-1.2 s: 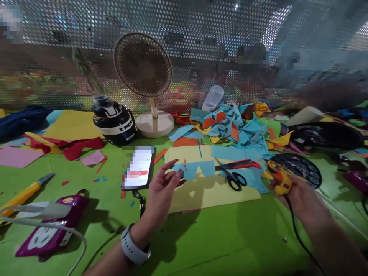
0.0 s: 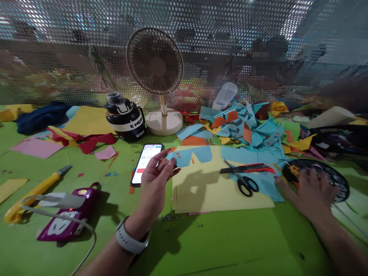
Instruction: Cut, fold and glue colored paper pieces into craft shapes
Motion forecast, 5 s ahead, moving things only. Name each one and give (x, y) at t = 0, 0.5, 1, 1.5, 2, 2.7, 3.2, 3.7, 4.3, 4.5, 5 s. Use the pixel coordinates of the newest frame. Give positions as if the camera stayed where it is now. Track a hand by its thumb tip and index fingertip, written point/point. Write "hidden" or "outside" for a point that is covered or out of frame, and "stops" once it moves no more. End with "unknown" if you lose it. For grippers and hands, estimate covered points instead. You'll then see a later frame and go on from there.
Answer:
yellow hot glue gun: (294, 173) (294, 180) (293, 188) stops
notched blue paper cutout with orange dots: (190, 156) (191, 156) (186, 154) (183, 152) (184, 153) (184, 153) (184, 154) (184, 154) (178, 152) (179, 152) (181, 156)
left hand: (175, 160)/(169, 152) (175, 161)/(170, 151) (170, 158)/(166, 150) (168, 156)/(163, 148) (169, 157)/(165, 149) (170, 158)/(165, 150) (171, 157)/(166, 150) (170, 158)/(166, 151) (168, 157)/(163, 150) (170, 158)/(164, 150) (172, 159)/(167, 152)

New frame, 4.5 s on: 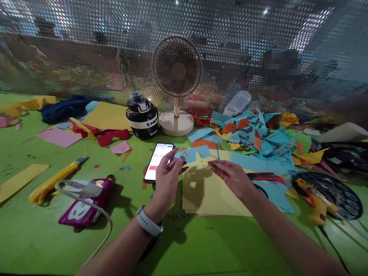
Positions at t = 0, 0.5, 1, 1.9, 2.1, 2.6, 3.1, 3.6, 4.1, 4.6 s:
notched blue paper cutout with orange dots: (193, 153) (195, 157) (194, 155) (195, 156) (196, 157) (202, 164) (202, 166) (201, 165) (202, 165) (210, 175)
left hand: (186, 158)/(178, 150) (188, 159)/(181, 152) (186, 159)/(179, 152) (189, 160)/(181, 154) (193, 162)/(184, 155) (199, 169)/(192, 159) (199, 169)/(193, 159) (200, 168)/(193, 158) (200, 169)/(193, 159) (206, 176)/(204, 167)
right hand: (216, 163)/(213, 163) (214, 165)/(210, 165) (209, 183)/(204, 172) (222, 167)/(211, 165) (223, 169)/(213, 161) (213, 178)/(203, 164) (209, 183)/(202, 166) (209, 183)/(202, 167) (209, 182)/(202, 166) (218, 169)/(210, 156)

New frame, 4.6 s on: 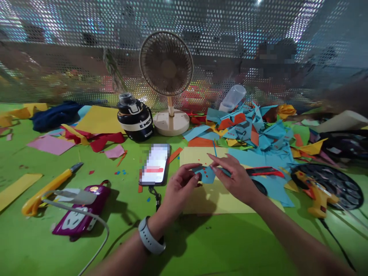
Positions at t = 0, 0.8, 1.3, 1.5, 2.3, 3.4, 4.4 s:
notched blue paper cutout with orange dots: (206, 174) (208, 175) (208, 175) (209, 175) (208, 175) (206, 176) (199, 168)
left hand: (201, 175)/(200, 166) (207, 182)/(201, 167) (208, 183)/(201, 166) (208, 182)/(200, 166) (206, 180)/(199, 165) (201, 173)/(189, 156) (202, 174)/(202, 171)

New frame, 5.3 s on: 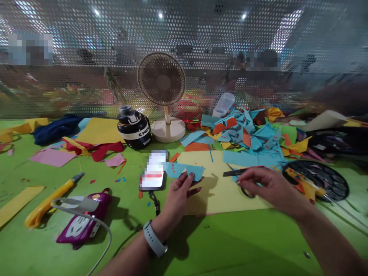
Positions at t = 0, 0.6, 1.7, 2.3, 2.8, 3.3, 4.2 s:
notched blue paper cutout with orange dots: (183, 171) (186, 170) (182, 167) (179, 167) (180, 167) (179, 166) (178, 165)
left hand: (196, 174)/(195, 175) (194, 173)/(192, 175) (191, 171)/(187, 173) (189, 170)/(188, 173) stops
right hand: (243, 185)/(238, 183) (255, 195)/(245, 191) (287, 176)/(287, 169) (287, 174)/(288, 172) unknown

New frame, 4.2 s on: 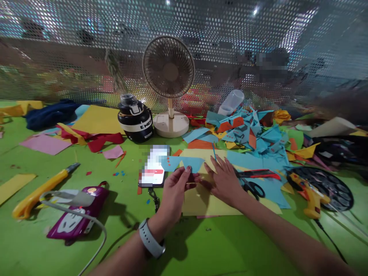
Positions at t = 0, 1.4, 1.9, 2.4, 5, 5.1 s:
yellow hot glue gun: (309, 192) (310, 195) outside (284, 171) (319, 192) (315, 189)
notched blue paper cutout with orange dots: (182, 163) (185, 166) (187, 166) stops
left hand: (194, 168)/(192, 172) (197, 173)/(193, 173) (198, 173)/(195, 174) (202, 172)/(200, 177) (203, 176)/(201, 178) (203, 177)/(201, 179)
right hand: (202, 182)/(204, 165) (302, 197)/(319, 208) (345, 197)/(351, 195) (263, 184)/(259, 180) (311, 191)/(306, 191) (308, 196)/(308, 194)

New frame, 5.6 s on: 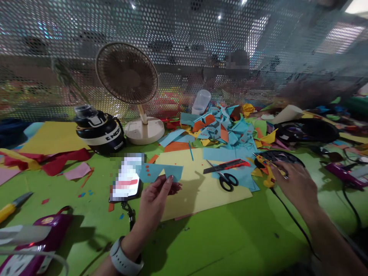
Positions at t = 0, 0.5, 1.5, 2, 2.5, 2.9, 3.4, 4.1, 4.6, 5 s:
yellow hot glue gun: (269, 167) (260, 163) (265, 169) stops
right hand: (272, 167)/(273, 164) (254, 161)/(257, 160) (234, 162)/(239, 150) (197, 177)/(201, 162) (213, 153)/(198, 155) (203, 163)/(211, 172) (266, 157)/(273, 163) (257, 164)/(260, 160) (264, 158)/(263, 154) (200, 174)/(205, 158)

